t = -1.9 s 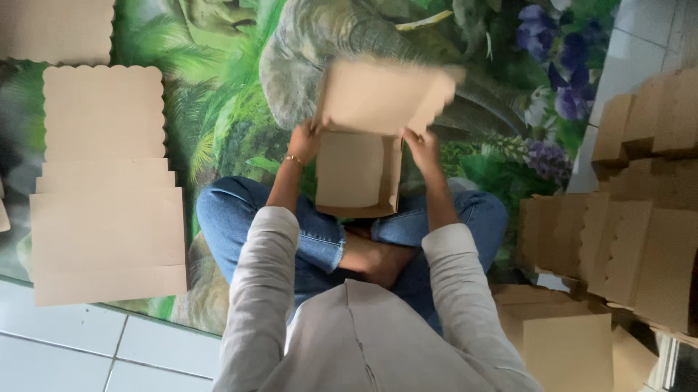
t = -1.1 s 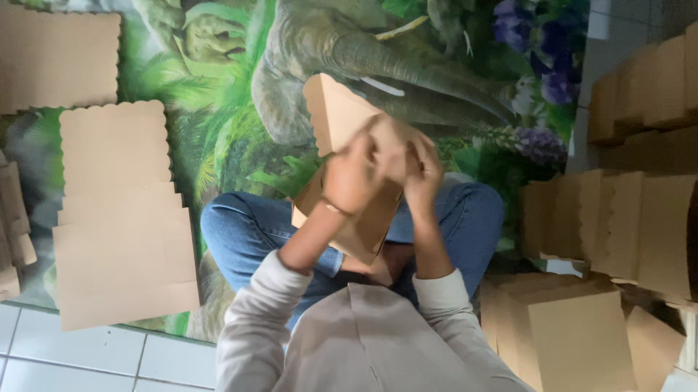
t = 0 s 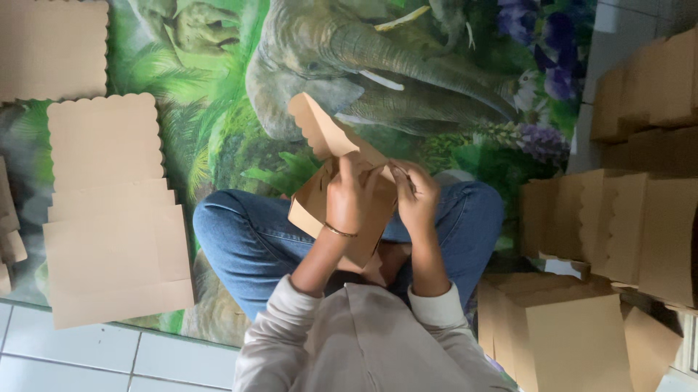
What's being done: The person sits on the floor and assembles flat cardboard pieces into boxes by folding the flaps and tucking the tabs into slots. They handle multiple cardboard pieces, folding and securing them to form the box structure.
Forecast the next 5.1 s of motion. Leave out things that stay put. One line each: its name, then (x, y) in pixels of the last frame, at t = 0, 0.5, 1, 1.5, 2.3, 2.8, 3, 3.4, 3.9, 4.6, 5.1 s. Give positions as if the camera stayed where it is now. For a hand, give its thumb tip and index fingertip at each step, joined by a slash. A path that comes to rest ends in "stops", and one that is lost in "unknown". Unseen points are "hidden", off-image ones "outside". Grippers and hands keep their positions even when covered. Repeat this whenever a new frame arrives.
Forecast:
brown cardboard box with scalloped lid: (347, 180) (340, 178) (337, 176) (337, 176) (336, 180) (336, 173) (336, 173) (338, 172) (338, 167) stops
left hand: (384, 169)/(361, 165) (391, 174)/(382, 176) (391, 179)/(386, 179) (392, 177)/(383, 176) (385, 178)/(385, 179) (387, 180)/(380, 178) (391, 178)/(384, 179) (390, 180)/(384, 177) (393, 166)/(394, 166) (400, 165)/(393, 164) (394, 162)/(387, 155)
right hand: (394, 167)/(390, 164) (396, 177)/(398, 175) (395, 180)/(397, 176) (394, 178)/(396, 171) (396, 179)/(400, 173) (397, 177)/(401, 173) (397, 174)/(403, 171) (405, 174)/(408, 172) (395, 173)/(402, 172) stops

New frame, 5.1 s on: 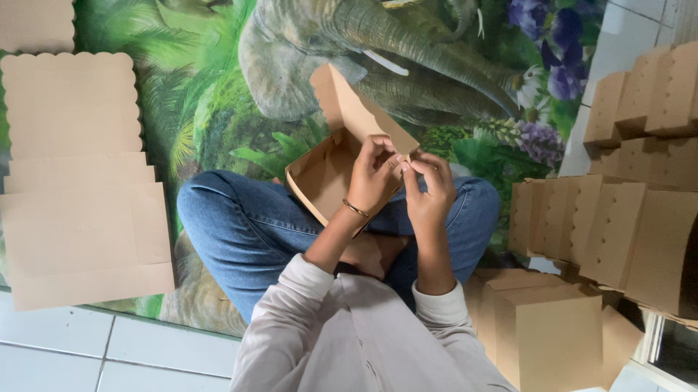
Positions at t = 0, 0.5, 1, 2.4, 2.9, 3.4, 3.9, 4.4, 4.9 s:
brown cardboard box with scalloped lid: (344, 152) (346, 156) (340, 152) (374, 189) (365, 203) (371, 193) stops
left hand: (403, 155)/(395, 147) (408, 176)/(402, 160) (391, 159)/(390, 170) (328, 149)/(323, 114) (333, 163)/(337, 134) (320, 158)/(326, 134) (326, 167)/(326, 165) (314, 162)/(313, 164) (319, 164)/(318, 161)
right hand: (401, 162)/(410, 164) (405, 166)/(406, 163) (402, 177)/(394, 158) (433, 149)/(439, 140) (348, 158)/(351, 155) (331, 169)/(337, 176) (337, 168)/(350, 172) (334, 172)/(341, 175) (335, 170)/(343, 173)

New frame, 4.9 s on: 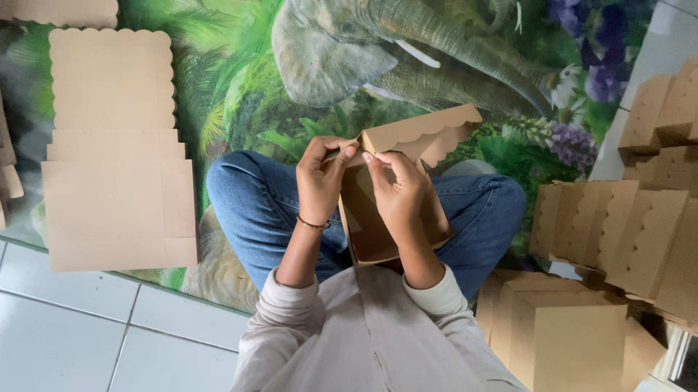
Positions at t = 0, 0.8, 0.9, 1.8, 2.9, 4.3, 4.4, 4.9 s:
brown cardboard box with scalloped lid: (404, 180) (407, 181) (407, 181) (407, 179) (399, 165) (394, 165) stops
left hand: (353, 147)/(351, 145) (334, 139)/(338, 140) (336, 139)/(341, 138) (346, 138)/(354, 132) (353, 147)/(350, 147) stops
right hand: (368, 155)/(376, 158) (360, 159)/(361, 166) (357, 158)/(361, 164) (360, 156)/(363, 160) (359, 153)/(363, 156) (361, 153)/(369, 154) (362, 155)/(366, 156) (365, 153)/(365, 150)

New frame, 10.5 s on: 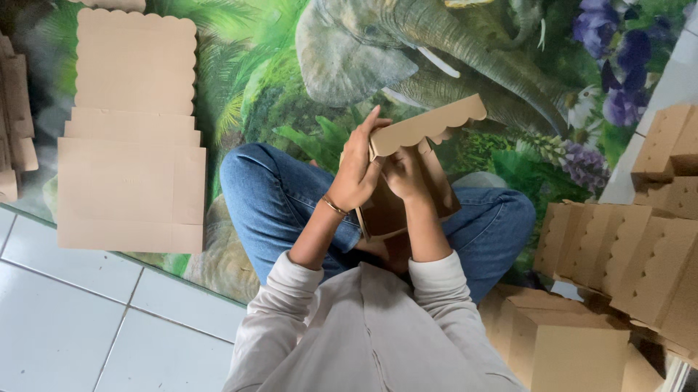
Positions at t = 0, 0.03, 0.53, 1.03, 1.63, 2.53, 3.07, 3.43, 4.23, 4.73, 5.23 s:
brown cardboard box with scalloped lid: (414, 163) (414, 164) (412, 162) (419, 162) (406, 110) (381, 129) (393, 125) (393, 123) (442, 186) outside (602, 362)
left hand: (383, 152)/(377, 109) (382, 152)/(376, 108) (380, 152)/(382, 111) (373, 135)/(376, 92) (379, 57)/(391, 37) (346, 129)/(339, 140) (360, 126)/(347, 133) (355, 130)/(346, 116) (415, 190)/(411, 213) (661, 386)/(644, 361) (632, 346)/(628, 315)
right hand: (374, 146)/(368, 154) (373, 147)/(365, 152) (379, 147)/(367, 147) (370, 127)/(369, 126) (479, 96)/(492, 64) (400, 165)/(436, 149) (418, 159)/(430, 159) (424, 158)/(440, 139) (496, 266)/(500, 244) outside outside

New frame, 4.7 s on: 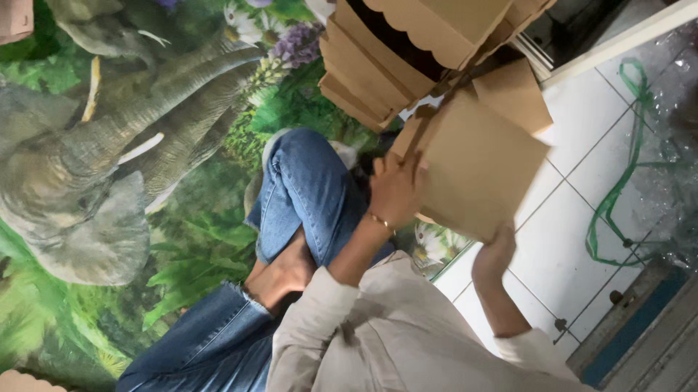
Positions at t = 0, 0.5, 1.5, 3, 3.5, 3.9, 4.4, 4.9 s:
brown cardboard box with scalloped lid: (477, 166) (443, 160) stops
flat scalloped cardboard box blank: (20, 383) (20, 383) (214, 124) (1, 256) (13, 237) outside outside outside
left hand: (430, 168)/(422, 155) (377, 181)/(367, 157) (233, 218)/(227, 213) (167, 260)/(168, 260) (155, 249)/(164, 252) (96, 263)/(96, 254) (107, 292)/(119, 290) (114, 255)/(127, 254)
right hand: (505, 225)/(499, 209) (515, 219)/(569, 201) (239, 226)/(232, 207) (190, 244)/(171, 246) (161, 232)/(168, 234) (163, 223)/(150, 201) (173, 237)/(120, 227) (162, 254)/(164, 253)

